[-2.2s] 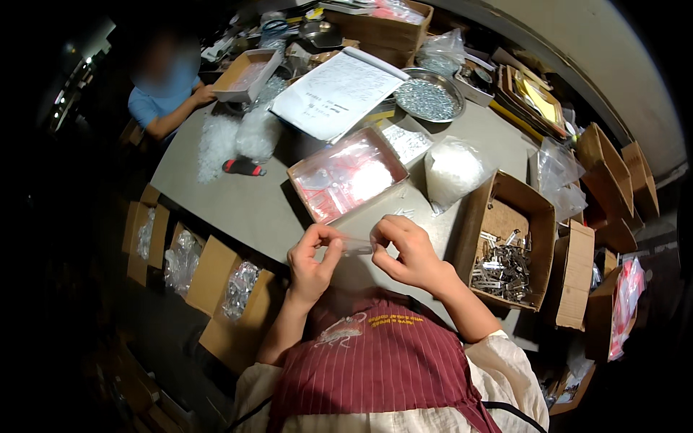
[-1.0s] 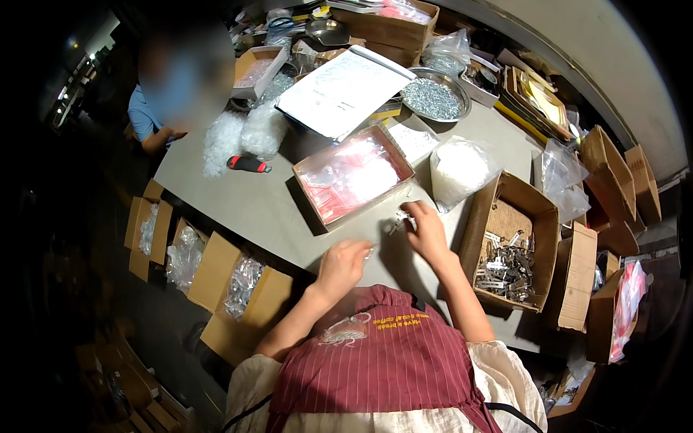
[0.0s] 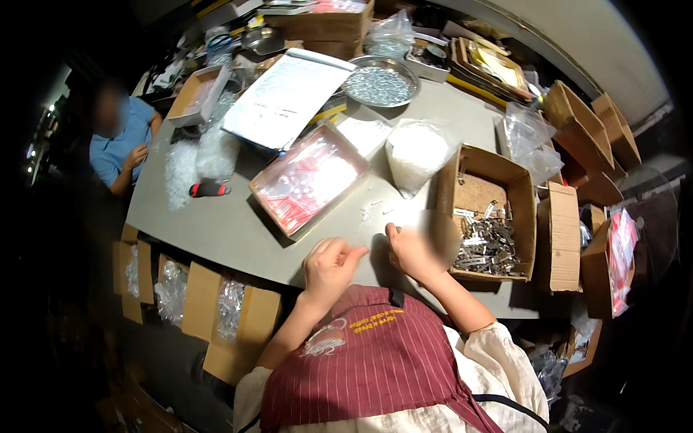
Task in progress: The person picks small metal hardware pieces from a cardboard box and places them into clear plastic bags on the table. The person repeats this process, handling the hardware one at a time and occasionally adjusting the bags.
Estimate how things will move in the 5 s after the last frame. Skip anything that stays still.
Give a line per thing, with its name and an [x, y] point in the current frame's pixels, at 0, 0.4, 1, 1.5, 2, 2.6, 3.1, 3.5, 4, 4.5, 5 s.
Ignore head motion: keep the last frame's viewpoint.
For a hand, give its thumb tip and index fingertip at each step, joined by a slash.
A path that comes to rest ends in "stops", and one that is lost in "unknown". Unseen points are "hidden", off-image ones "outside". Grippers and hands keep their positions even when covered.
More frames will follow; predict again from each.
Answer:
small clear plastic bag: [358, 254] [388, 260] [383, 259] [369, 257] [365, 251] [368, 255] [370, 259] [369, 259] [374, 259] [379, 254] [394, 248]
slotted metal brackets: hidden hidden hidden [457, 173] [456, 175] [453, 181] [457, 184] [454, 185] [458, 189] [453, 192] [402, 223]
small white plastic wall plugs: [385, 240] [395, 254] hidden hidden hidden hidden hidden hidden hidden hidden hidden
left hand: [358, 251]/[352, 251] [393, 263]/[376, 261] [386, 259]/[387, 239] [385, 264]/[374, 252] [380, 257]/[368, 246] [383, 260]/[371, 249] [384, 264]/[373, 255] [382, 262]/[373, 254] [387, 266]/[377, 256] [394, 261]/[383, 249] [413, 249]/[399, 234]
right hand: [391, 247]/[393, 237] [405, 253]/[404, 242] [410, 285]/[387, 267] [490, 199]/[497, 197] [466, 187]/[464, 181] [458, 188]/[456, 183] [466, 189]/[464, 172] [458, 177]/[463, 173] [464, 204]/[467, 197] [456, 189]/[462, 189] [409, 249]/[410, 244]

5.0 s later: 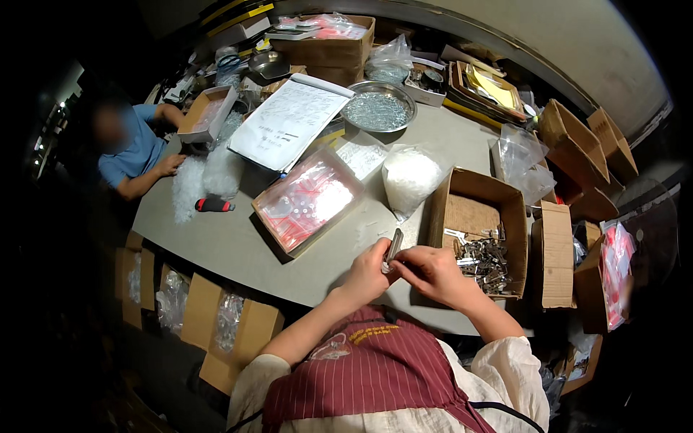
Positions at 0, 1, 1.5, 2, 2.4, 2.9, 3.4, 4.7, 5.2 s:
small clear plastic bag: [386, 266] [378, 267] [374, 254] [350, 260] [293, 273] [221, 307] hidden hidden hidden
small clear plastic bag: hidden hidden hidden hidden hidden hidden [312, 191] [350, 277] [358, 274]
slotted metal brackets: [395, 244] [385, 261] [380, 261] [357, 265] [304, 277] [223, 304] hidden hidden hidden
left hand: [404, 267]/[391, 253] [391, 274]/[384, 249] [367, 249]/[365, 244] [343, 251]/[341, 249] [277, 270]/[279, 270] [215, 308]/[214, 305] [252, 274]/[247, 266] [351, 277]/[343, 278] [363, 272]/[348, 271]
right hand: [399, 267]/[400, 262] [409, 273]/[391, 258] [389, 257]/[390, 248] [355, 260]/[361, 250] [313, 275]/[313, 262] [307, 211]/[313, 191] [318, 191]/[314, 190] [396, 233]/[393, 227] [382, 225]/[381, 220]

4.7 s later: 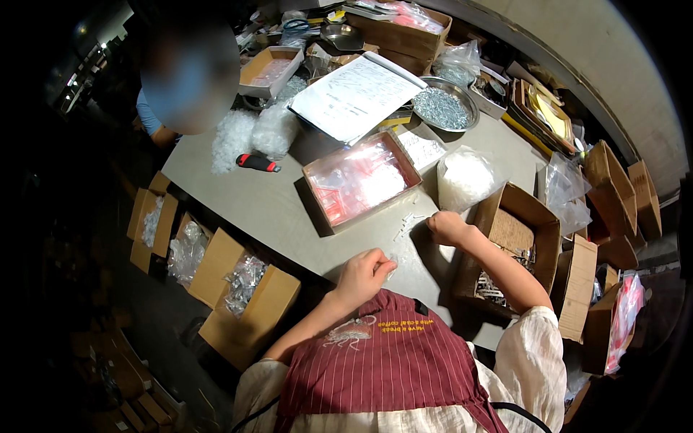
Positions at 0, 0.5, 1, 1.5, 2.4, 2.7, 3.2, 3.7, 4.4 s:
small clear plastic bag: [390, 264] [399, 264] [405, 253] [416, 263] [399, 265] [399, 266] [398, 266] [403, 267] [428, 278]
slotted metal brackets: hidden hidden hidden hidden [495, 224] [496, 223] [495, 224] [495, 221] [437, 252]
small white plastic wall plugs: [424, 220] [419, 213] [416, 246] hidden hidden hidden hidden hidden hidden
left hand: [391, 265]/[382, 264] [404, 262]/[390, 258] [406, 259]/[401, 247] [413, 264]/[419, 242] [410, 270]/[407, 263] [410, 270]/[406, 264] [409, 268]/[405, 262] [412, 271]/[409, 265] [429, 270]/[429, 255]
right hand: [436, 231]/[433, 224] [425, 220]/[425, 216] [429, 254]/[422, 241] [436, 290]/[416, 272] [495, 242]/[501, 240] [495, 238]/[496, 239] [505, 215]/[510, 216] [508, 236]/[505, 227] [434, 283]/[425, 267]

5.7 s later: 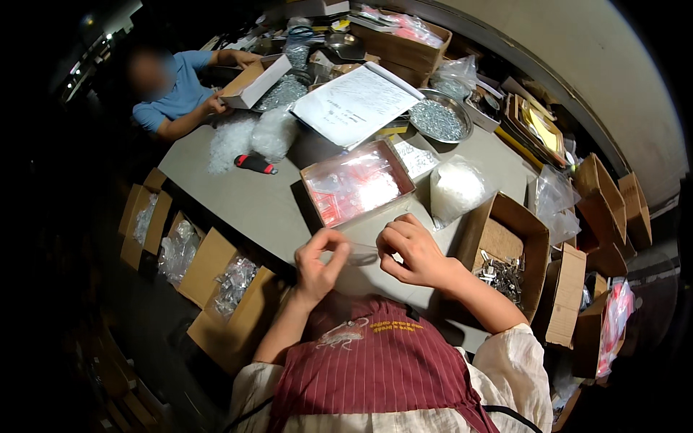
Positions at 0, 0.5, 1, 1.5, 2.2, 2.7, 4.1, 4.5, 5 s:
small clear plastic bag: [362, 254] [227, 293] hidden hidden hidden hidden hidden hidden hidden
small clear plastic bag: hidden hidden [352, 222] [361, 246] [384, 255] [389, 257] [391, 272] [392, 269] [418, 273]
slotted metal brackets: hidden hidden hidden hidden hidden hidden [495, 262] [496, 239] [421, 268]
small white plastic wall plugs: hidden hidden hidden [403, 221] [411, 234] [398, 250] hidden hidden hidden
left hand: [343, 245]/[343, 245] [233, 273]/[230, 270] [338, 232]/[330, 208] [355, 246]/[359, 240] [383, 258]/[373, 257] [392, 262]/[388, 248] [399, 274]/[397, 268] [402, 272]/[399, 266] [425, 271]/[424, 259]
right hand: [385, 254]/[388, 251] [362, 188]/[366, 179] [375, 211]/[369, 215] [408, 229]/[405, 221] [419, 239]/[422, 234] [408, 256]/[403, 243] [494, 265]/[496, 257] [501, 245]/[498, 246] [443, 275]/[427, 253]

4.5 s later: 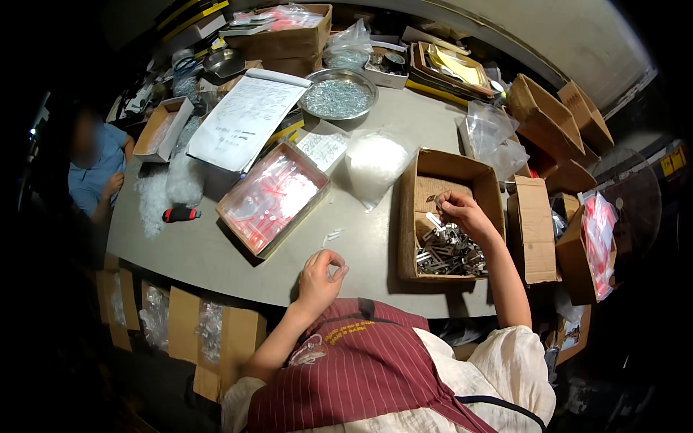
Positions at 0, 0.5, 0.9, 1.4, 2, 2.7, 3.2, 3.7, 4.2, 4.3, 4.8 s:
small clear plastic bag: [335, 270] [354, 269] [339, 265] [334, 245] [308, 257] [264, 272] [189, 346] [209, 346] [217, 355] hidden hidden
slotted metal brackets: [435, 199] [355, 263] [340, 265] [334, 250] [311, 264] [263, 271] [189, 346] hidden hidden hidden hidden
left hand: [346, 269]/[340, 263] [365, 262]/[358, 250] [357, 264]/[350, 248] [316, 241]/[317, 236] [291, 243]/[292, 242] [234, 250]/[239, 248] [167, 345]/[169, 340] [215, 339]/[208, 339] [225, 348]/[224, 351] [227, 346]/[230, 354] [200, 251]/[203, 248]
right hand: [443, 204]/[439, 205] [379, 264]/[352, 248] [366, 264]/[348, 254] [346, 243]/[349, 232] [318, 247]/[321, 238] [287, 230]/[288, 233] [308, 226]/[307, 227] [322, 229]/[320, 229] [337, 238]/[330, 232] [335, 244]/[330, 239] [331, 241]/[329, 236]

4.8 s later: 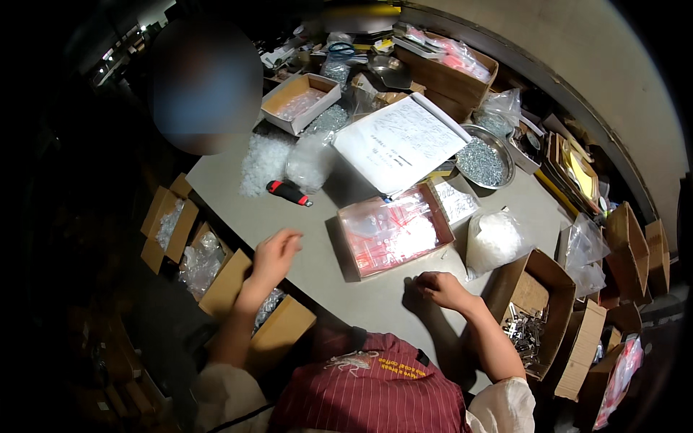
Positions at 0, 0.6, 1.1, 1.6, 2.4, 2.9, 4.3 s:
small clear plastic bag: hidden [396, 221] [410, 229] [414, 265] [401, 293] [405, 289] [395, 287]
left hand: [296, 241]/[299, 239] [396, 225]/[392, 220] [401, 227]/[406, 222] [405, 268]/[403, 262] [399, 294]/[398, 284] [398, 285]/[398, 282] [402, 297]/[395, 270]
right hand: [421, 290]/[420, 283] [429, 276]/[425, 267] [434, 261]/[435, 242] [426, 269]/[429, 265] [408, 289]/[405, 286] [411, 287]/[406, 276] [416, 305]/[400, 292]

